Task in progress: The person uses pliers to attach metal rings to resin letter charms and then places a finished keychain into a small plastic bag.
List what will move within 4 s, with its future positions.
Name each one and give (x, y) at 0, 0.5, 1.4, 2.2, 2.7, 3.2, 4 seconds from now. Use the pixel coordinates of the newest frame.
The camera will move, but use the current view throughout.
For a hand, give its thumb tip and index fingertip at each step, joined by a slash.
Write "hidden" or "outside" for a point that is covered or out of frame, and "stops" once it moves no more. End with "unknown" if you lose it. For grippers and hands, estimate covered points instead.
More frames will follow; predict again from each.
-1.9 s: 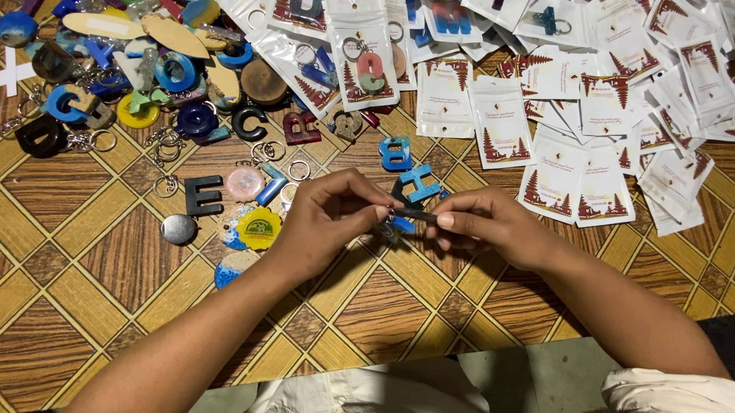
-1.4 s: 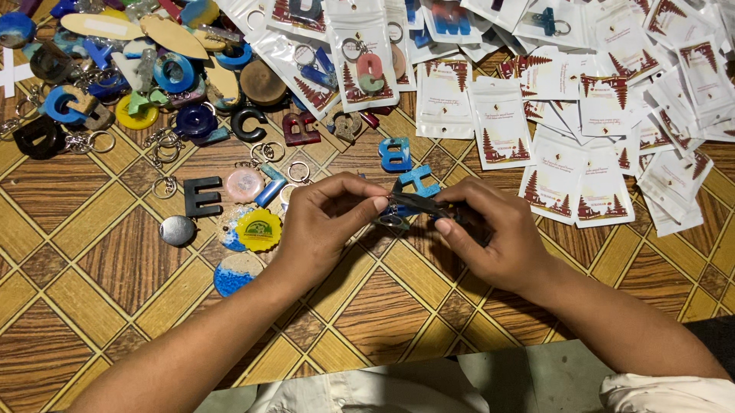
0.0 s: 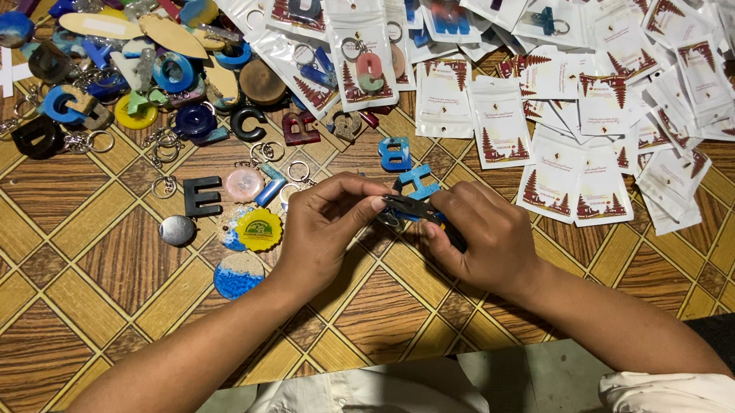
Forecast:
small black pliers: (427, 212) (429, 210) (437, 212) (444, 218) stops
left hand: (384, 200)/(385, 191) (382, 202)/(382, 191) (384, 201)/(383, 191) (392, 214)/(397, 210) (390, 213)/(395, 214) (388, 207)/(389, 199) (392, 207)/(393, 204)
right hand: (425, 222)/(429, 204) (431, 222)/(429, 207) (444, 223)/(441, 206) (452, 226)/(445, 211) stops

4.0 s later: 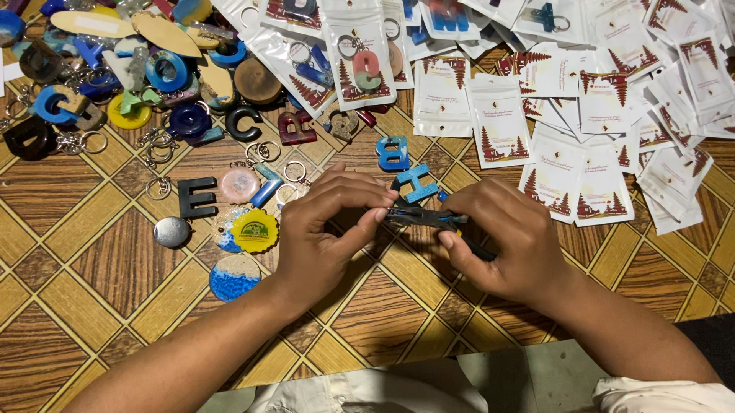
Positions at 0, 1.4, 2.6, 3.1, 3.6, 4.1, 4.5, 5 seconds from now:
small black pliers: (436, 219) (432, 234) (460, 225) (430, 230) (430, 231) (437, 219) (442, 210) (433, 215)
blue resin letter keychain: (395, 220) (405, 249) (406, 233) (389, 227) (390, 228) (383, 216) stops
left hand: (387, 209)/(388, 206) (385, 221)/(388, 220) (383, 223)/(378, 226) (377, 218)/(369, 225) (378, 221)/(369, 226) (383, 215)/(390, 207) (386, 202)/(391, 204) (376, 199)/(378, 200)
right hand: (446, 232)/(443, 212) (430, 246)/(434, 223) (466, 240)/(473, 215) (442, 243)/(447, 223) (439, 244)/(444, 225) (446, 227)/(447, 215) (450, 214)/(452, 206) (444, 227)/(446, 210)

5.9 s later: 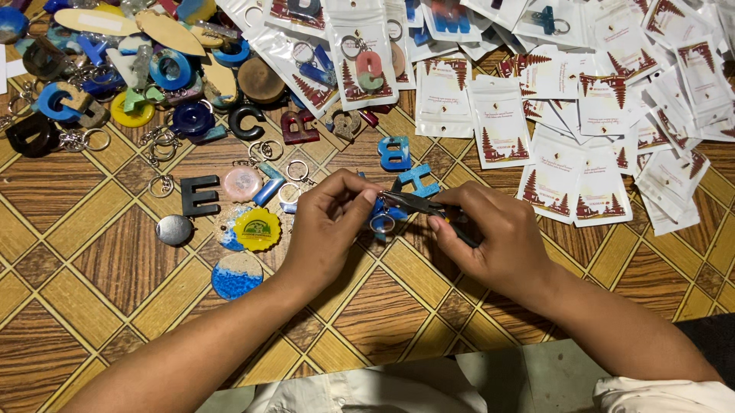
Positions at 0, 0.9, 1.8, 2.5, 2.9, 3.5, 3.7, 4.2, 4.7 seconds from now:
blue resin letter keychain: (384, 215) (381, 213) (375, 215) (355, 212) (356, 211) (371, 226) stops
left hand: (370, 195)/(378, 192) (377, 196)/(374, 191) (377, 198)/(374, 194) (380, 215)/(381, 209) (378, 210)/(382, 209) (366, 203)/(376, 206) (366, 200)/(376, 203) (370, 204)/(379, 207) (374, 205)/(378, 209)

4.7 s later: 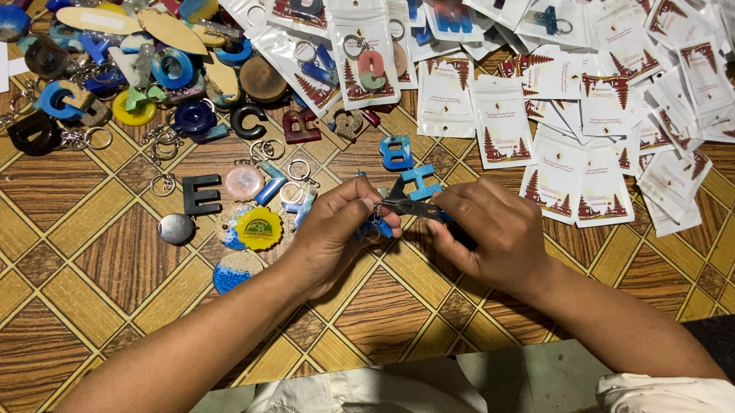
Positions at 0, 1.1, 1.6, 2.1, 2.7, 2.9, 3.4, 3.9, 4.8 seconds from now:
blue resin letter keychain: (376, 226) (363, 211) stops
left hand: (376, 203)/(380, 208) (369, 198)/(382, 202) (377, 198)/(387, 203) (379, 194)/(390, 202) (376, 192)/(387, 201) (377, 193)/(387, 204) (377, 193)/(387, 204) (381, 195)/(388, 206) (385, 217)/(386, 206)

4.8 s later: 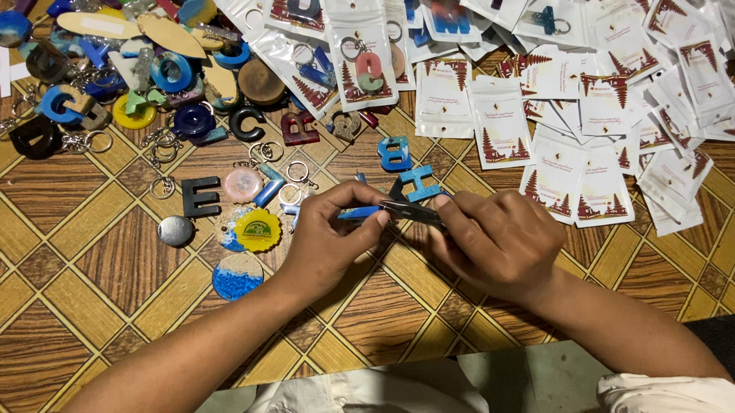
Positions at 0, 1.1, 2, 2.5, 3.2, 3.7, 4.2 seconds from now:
small black pliers: (426, 216) (428, 216) (417, 214) (416, 216) (420, 217) (430, 218) (438, 204)
blue resin letter keychain: (361, 212) (360, 211) (373, 219) (380, 221) (363, 226) (366, 222) (373, 220)
left hand: (383, 218)/(384, 208) (383, 212)/(385, 206) (386, 217)/(379, 209) (392, 220)/(389, 211) (384, 222)/(386, 209) (388, 215)/(391, 211) (384, 198)/(391, 188)
right hand: (436, 222)/(435, 203) (439, 222)/(438, 210) (438, 215)/(429, 203) (437, 216)/(430, 209) (439, 219)/(432, 205) (445, 219)/(439, 201) (440, 215)/(440, 189)

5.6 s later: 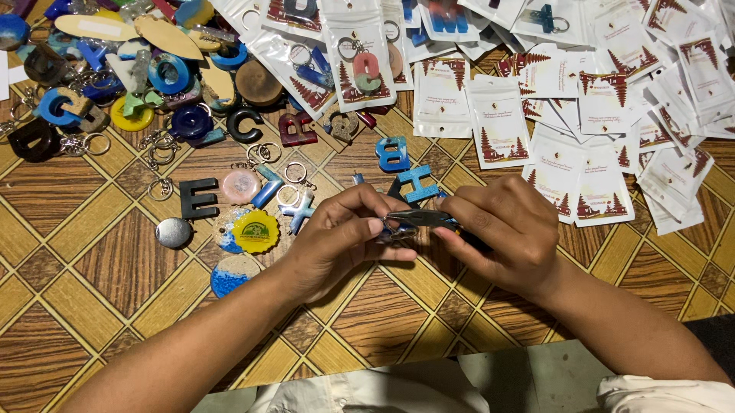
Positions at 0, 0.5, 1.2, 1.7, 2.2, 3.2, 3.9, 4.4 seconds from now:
blue resin letter keychain: (393, 228) (383, 211) (360, 233) (362, 228) (365, 230) (365, 224) (361, 208) (381, 225)
left hand: (381, 223)/(390, 220) (378, 221)/(373, 213) (383, 222)/(378, 221) (383, 219)/(382, 217) (387, 221)/(387, 220) (389, 215)/(387, 208) (379, 204)/(383, 198) (380, 209)/(394, 205)
right hand: (438, 223)/(438, 208) (430, 221)/(429, 201) (430, 230)/(421, 216) (429, 234)/(422, 217) (435, 239)/(424, 227) (429, 228)/(414, 231) (436, 223)/(434, 200) (439, 226)/(442, 201)

